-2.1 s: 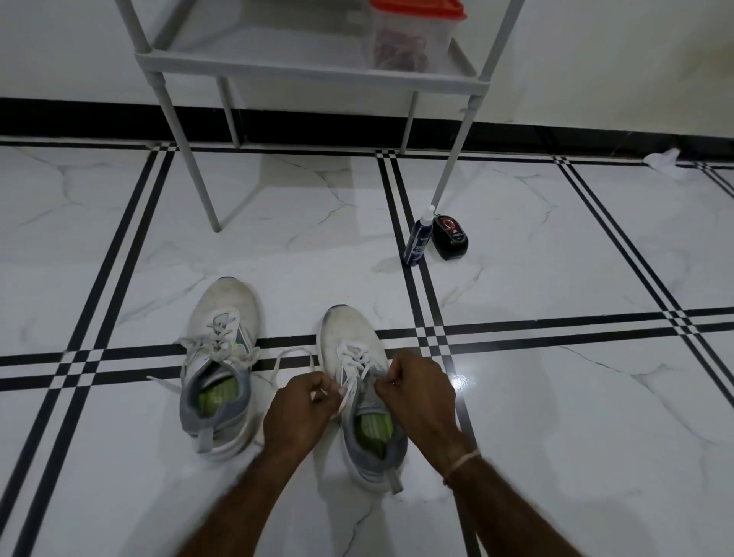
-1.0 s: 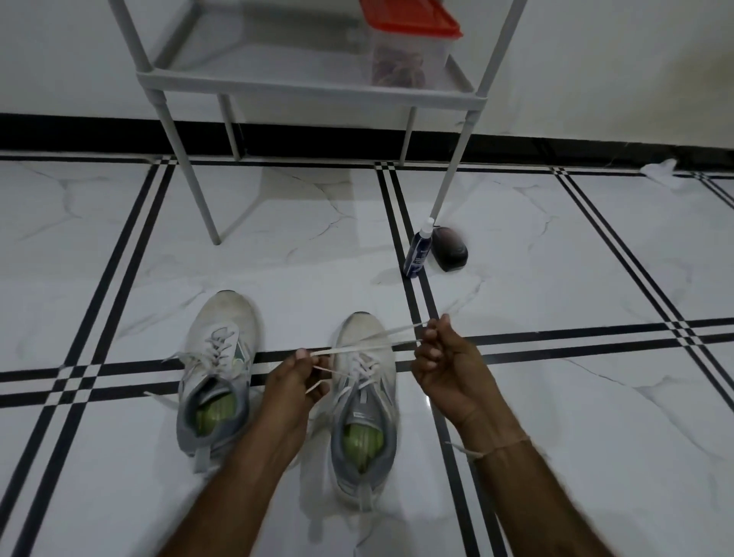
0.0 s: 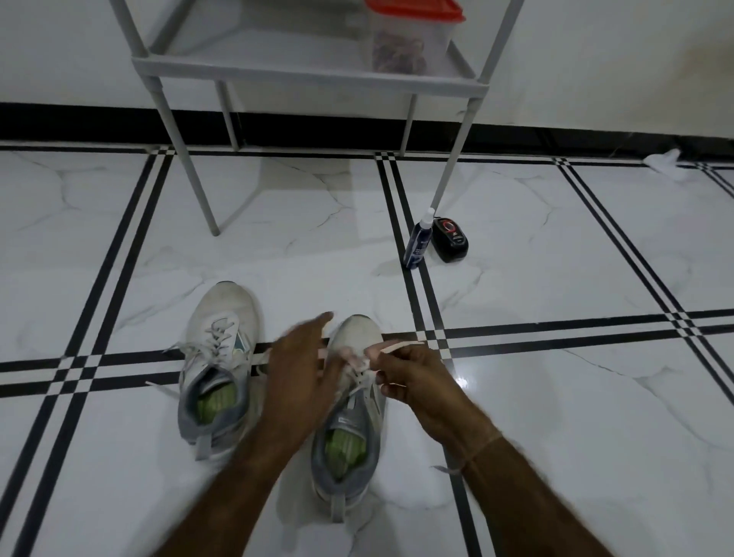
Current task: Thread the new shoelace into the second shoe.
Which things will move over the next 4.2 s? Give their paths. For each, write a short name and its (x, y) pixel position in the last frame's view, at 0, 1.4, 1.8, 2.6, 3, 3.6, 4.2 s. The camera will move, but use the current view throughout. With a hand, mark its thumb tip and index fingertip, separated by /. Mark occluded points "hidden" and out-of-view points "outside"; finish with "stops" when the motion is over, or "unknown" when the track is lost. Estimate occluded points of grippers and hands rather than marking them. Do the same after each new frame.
white and grey sneaker with green insole: (350, 413) (348, 399) (349, 399) (347, 394) (348, 398) (346, 398) (342, 404)
left hand: (346, 346)/(338, 322) (361, 372)/(356, 376) (362, 376)/(356, 382) (362, 379)/(358, 390) (364, 383)/(358, 394) (357, 388)/(345, 383) (352, 399)/(329, 378)
right hand: (370, 357)/(365, 355) (374, 383)/(370, 385) (372, 381)/(370, 382) (367, 381)/(369, 385) (373, 382)/(373, 388) (387, 361)/(389, 371) (354, 385)/(364, 378)

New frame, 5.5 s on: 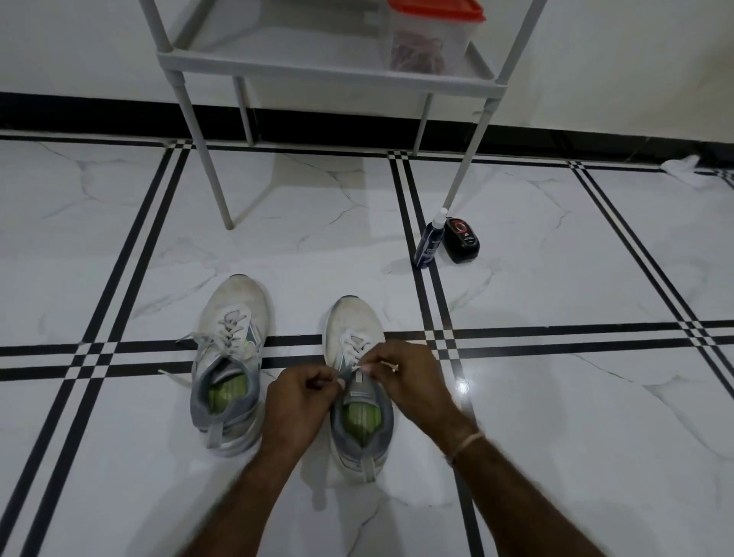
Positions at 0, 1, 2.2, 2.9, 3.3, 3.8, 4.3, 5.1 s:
white and grey sneaker with green insole: (358, 387) (360, 379) (367, 371) stops
white shoelace: (356, 356) (352, 354) (353, 356) (346, 354) (363, 328) (384, 323) (363, 340) (372, 339)
left hand: (346, 384)/(344, 380) (297, 348)/(310, 358) (324, 402)/(321, 396) (344, 358)/(341, 352) (368, 330)/(367, 327) (388, 322)/(388, 317) (345, 321)/(349, 338) (375, 333)/(378, 329)
right hand: (367, 365)/(364, 364) (364, 379)/(371, 358) (391, 369)/(402, 373) (347, 348)/(341, 348) (367, 287)/(366, 294) (388, 309)/(379, 308) (394, 309)/(393, 305) (380, 332)/(373, 332)

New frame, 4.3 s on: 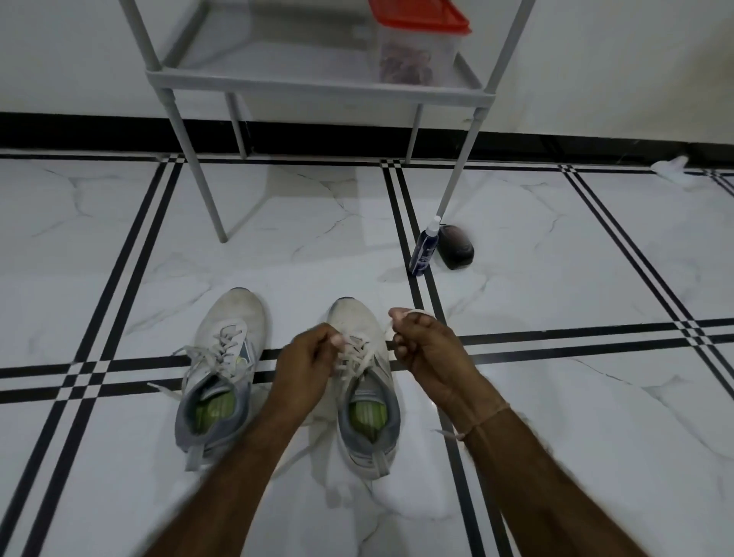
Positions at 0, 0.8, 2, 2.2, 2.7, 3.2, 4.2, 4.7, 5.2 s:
left hand: (340, 334)/(345, 351) (371, 345)/(374, 341) (378, 376)/(374, 373) (376, 375)/(370, 381) (367, 389)/(365, 373) (346, 381)/(332, 347) (343, 365)/(345, 415) (350, 359)/(355, 368) (373, 344)/(364, 343)
right hand: (390, 319)/(388, 316) (376, 344)/(369, 344) (382, 382)/(374, 376) (387, 384)/(382, 379) (379, 381)/(388, 381) (384, 356)/(398, 369) (396, 361)/(411, 368) (379, 367)/(384, 381) (380, 352)/(370, 347)

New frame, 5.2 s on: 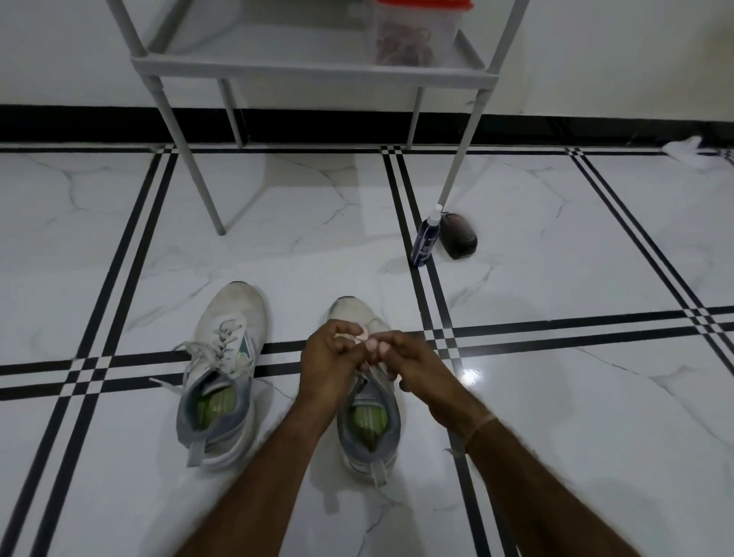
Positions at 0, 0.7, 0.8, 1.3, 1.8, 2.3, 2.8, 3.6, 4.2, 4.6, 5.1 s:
white shoelace: (364, 348) (362, 375) (361, 374) (361, 369) (361, 371) (354, 363) (358, 362) (356, 369) (363, 368) (366, 355) (381, 293)
left hand: (373, 339)/(364, 337) (366, 366)/(350, 387) (363, 359)/(359, 385) (355, 353)/(359, 375) (357, 358)/(358, 364) (301, 362)/(304, 346) (309, 361)/(314, 367) (310, 371)/(329, 376) (312, 345)/(327, 353) (340, 248)/(361, 260) (371, 119)/(387, 114)
right hand: (380, 347)/(370, 341) (365, 373)/(370, 382) (374, 368)/(379, 372) (389, 334)/(395, 358) (364, 385)/(372, 374) (402, 340)/(408, 354) (402, 345)/(403, 360) (387, 373)/(378, 362) (400, 349)/(398, 341) (399, 259)/(398, 244) (427, 127)/(412, 121)

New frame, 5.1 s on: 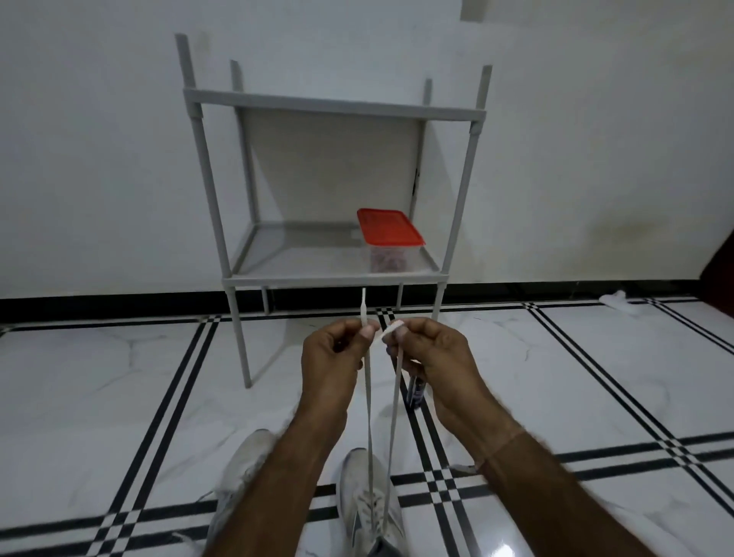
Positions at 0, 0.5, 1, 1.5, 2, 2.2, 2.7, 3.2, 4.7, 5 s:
white shoelace: (381, 425) (382, 411) (377, 419) (374, 455) (371, 479) (367, 501) (372, 504) (370, 514) (370, 502) (378, 506)
left hand: (371, 328)/(378, 325) (381, 318)/(385, 312) (374, 353)/(390, 371) (370, 430)/(384, 445) (371, 480)/(374, 478) (339, 507)/(333, 493) (359, 506)/(348, 494) (342, 532)/(358, 541) (358, 504)/(366, 504) (360, 503)/(370, 498)
right hand: (399, 330)/(391, 327) (393, 315)/(389, 318) (405, 324)/(395, 328) (380, 397)/(373, 406) (370, 483)/(371, 488) (387, 504)/(404, 486) (404, 504)/(391, 503) (413, 537)/(398, 534) (397, 483)/(384, 505) (395, 480)/(388, 503)

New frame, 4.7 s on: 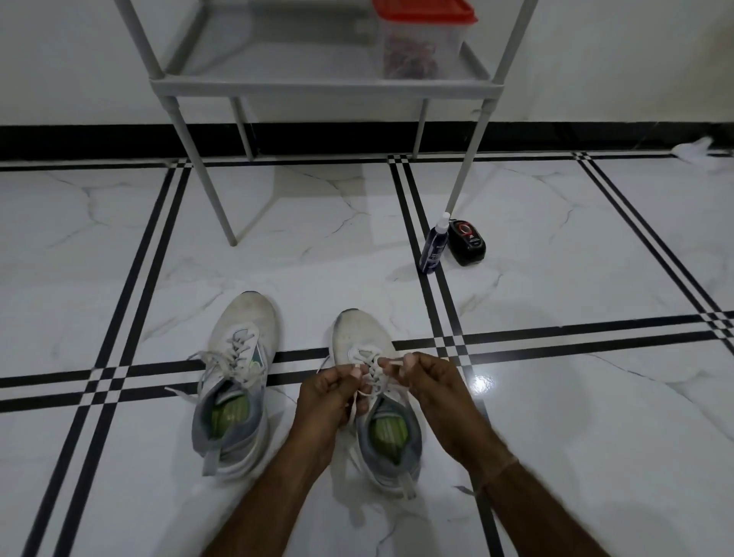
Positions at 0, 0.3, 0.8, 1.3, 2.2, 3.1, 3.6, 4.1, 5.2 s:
white and grey sneaker with green insole: (376, 402) (376, 402) (376, 402) (376, 402) (376, 402) (376, 402) (378, 395) (384, 397) (338, 383)
white shoelace: (374, 372) (383, 377) (377, 383) (382, 383) (377, 383) (375, 385) (375, 376) (382, 373) (341, 355)
left hand: (359, 372)/(369, 372) (362, 371)/(373, 367) (382, 377)/(383, 374) (373, 372)/(373, 384) (374, 373)/(387, 403) (335, 361)/(353, 381) (331, 367)/(333, 367) (362, 361)/(361, 366) (254, 392)/(221, 399)
right hand: (406, 357)/(390, 376) (404, 353)/(395, 375) (386, 380)/(375, 384) (385, 365)/(391, 384) (389, 389)/(392, 387) (414, 388)/(398, 407) (405, 377)/(410, 394) (400, 364)/(408, 377) (348, 393)/(364, 378)

